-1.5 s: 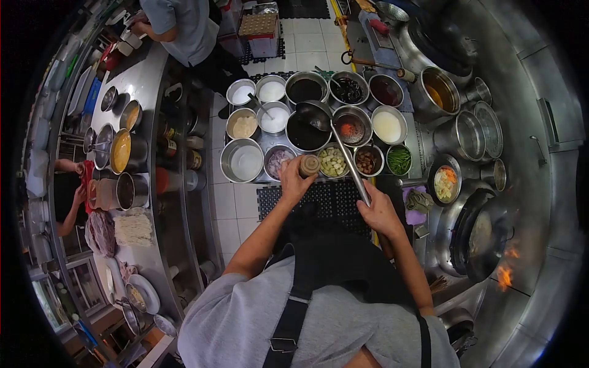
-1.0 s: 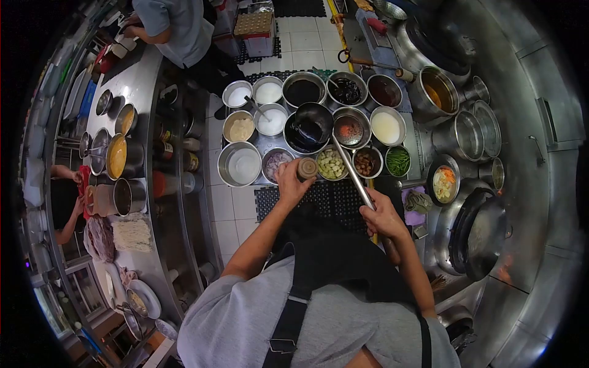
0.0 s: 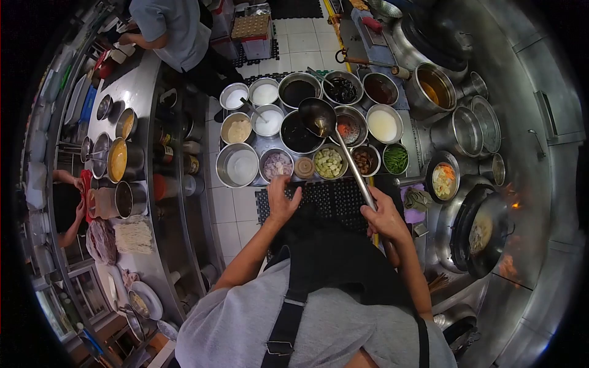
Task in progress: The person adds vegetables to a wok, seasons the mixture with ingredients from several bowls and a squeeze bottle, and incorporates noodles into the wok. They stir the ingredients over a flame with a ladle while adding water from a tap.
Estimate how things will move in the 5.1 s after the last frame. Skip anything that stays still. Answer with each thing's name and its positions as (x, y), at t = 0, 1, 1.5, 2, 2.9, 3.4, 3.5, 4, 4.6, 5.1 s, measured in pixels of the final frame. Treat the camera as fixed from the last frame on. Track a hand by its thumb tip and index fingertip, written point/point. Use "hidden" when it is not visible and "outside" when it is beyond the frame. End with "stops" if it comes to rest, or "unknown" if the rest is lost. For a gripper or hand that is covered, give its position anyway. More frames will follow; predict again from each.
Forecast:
long steel ladle with wooden handle: (349, 157) (478, 262) (474, 267) (470, 271) (503, 159) (520, 145) (512, 150) (528, 192) (506, 276) (443, 300)
left hand: (300, 189)/(289, 177) (338, 221)/(334, 219) (401, 261)/(403, 259) (379, 278)/(389, 278) (333, 199)/(329, 194) (335, 206)/(330, 203) (338, 204)/(334, 202) (338, 206)/(336, 206) (341, 243)/(337, 245) (323, 238)/(320, 240)
right hand: (363, 209)/(361, 192) (464, 284)/(469, 275) (463, 284)/(466, 278) (457, 293)/(470, 289) (496, 165)/(495, 162) (512, 145)/(510, 142) (500, 149)/(499, 152) (532, 198)/(528, 193) (507, 278)/(505, 278) (429, 307)/(437, 309)

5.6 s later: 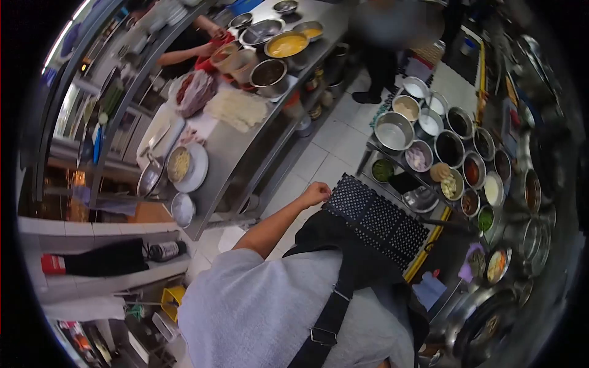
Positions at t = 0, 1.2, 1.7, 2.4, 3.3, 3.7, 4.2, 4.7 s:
long steel ladle with wooden handle: hidden hidden hidden hidden (394, 344) (394, 344) (402, 348) (404, 351)
bundle of pale thin noodles: (237, 109) (243, 119) (241, 122) (242, 124) (518, 299) (514, 314) (505, 313) (500, 309)
left hand: (329, 195)/(330, 195) (253, 147)/(236, 135) (242, 148)/(234, 147) (258, 160)/(261, 158) (533, 272)/(528, 274) (524, 310)/(529, 307) (519, 302)/(520, 299) (495, 367)/outside
right hand: (412, 317)/(412, 318) (273, 121)/(289, 114) (265, 115)/(270, 101) (250, 127)/(254, 121) (503, 335)/(509, 333) (471, 358)/(474, 359) (386, 338)/(386, 348) (387, 340)/(384, 346)

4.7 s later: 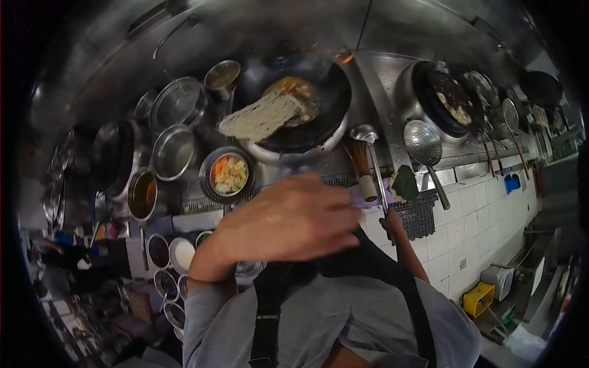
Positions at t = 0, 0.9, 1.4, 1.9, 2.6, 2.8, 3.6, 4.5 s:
long steel ladle with wooden handle: (377, 173) (379, 177) (380, 182) (380, 182) (381, 180) (379, 178) (382, 163) (202, 106)
left hand: (348, 241)/(357, 216) (350, 238)/(345, 236) (322, 280)/(319, 277) (301, 228)/(301, 229) (426, 350)/(478, 292) outside/(460, 312) (230, 189)/(231, 184) (211, 125)/(211, 122)
right hand: (380, 220)/(388, 213) (385, 223)/(391, 218) (402, 230)/(403, 229) (395, 252)/(393, 245) (394, 237)/(393, 231) (387, 229)/(390, 221) (388, 218)/(394, 223) (202, 112)/(201, 114)

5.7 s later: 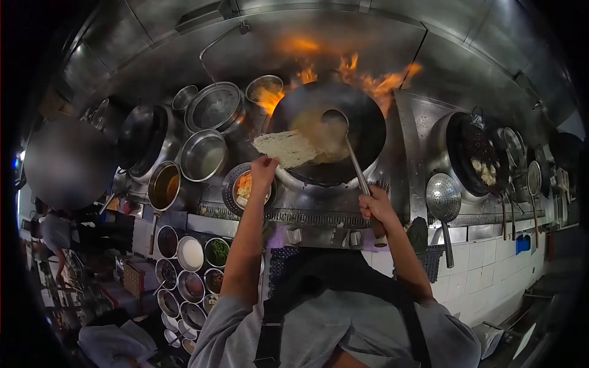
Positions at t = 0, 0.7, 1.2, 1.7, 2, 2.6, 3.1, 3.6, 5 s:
long steel ladle with wooden handle: (355, 164) (354, 165) (369, 164) (354, 163) (354, 169) (366, 177) (355, 154) (347, 165) (348, 172)
bundle of pale thin noodles: (287, 147) (307, 140) (317, 142) (306, 135) (302, 147) (304, 154) (306, 161) (312, 157) (346, 144)
left hand: (277, 158)/(273, 162) (302, 148)/(294, 149) (307, 151)/(296, 149) (269, 257)/(268, 257) (272, 289)/(273, 290) (270, 275)/(272, 277) (277, 279)/(278, 280) (275, 276)/(277, 277) (279, 280)/(279, 278)
right hand: (362, 200)/(361, 196) (366, 209)/(364, 196) (378, 207)/(380, 192) (371, 203)/(373, 185) (377, 206)/(376, 187) (370, 201)/(373, 183) (368, 195)/(371, 178) (371, 202)/(372, 182) (371, 212)/(371, 189)

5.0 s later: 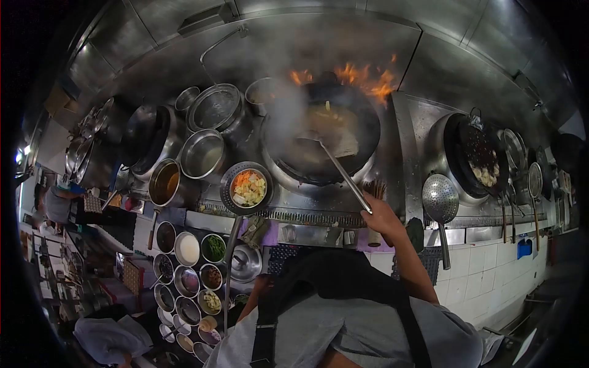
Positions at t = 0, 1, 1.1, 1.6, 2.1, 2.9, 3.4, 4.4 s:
long steel ladle with wooden handle: (341, 170) (362, 156) (354, 157) (332, 164) (353, 165) (354, 149) (359, 146) (346, 154)
bundle of pale thin noodles: (339, 143) (329, 133) (324, 137) (332, 133) (331, 136) (324, 134) (324, 132) (313, 144)
left hand: (274, 279)/(274, 277) (274, 277)/(271, 277) (273, 276)/(272, 277) (269, 272)/(271, 274) (270, 274)/(271, 274) (267, 263)/(269, 265) (272, 278)/(270, 271) (269, 268)/(270, 268)
right hand: (363, 209)/(363, 187) (362, 196)/(368, 185) (358, 197)/(363, 185) (346, 205)/(348, 186) (373, 212)/(377, 189) (355, 191)/(361, 177) (364, 184)/(371, 166) (353, 189)/(360, 170)

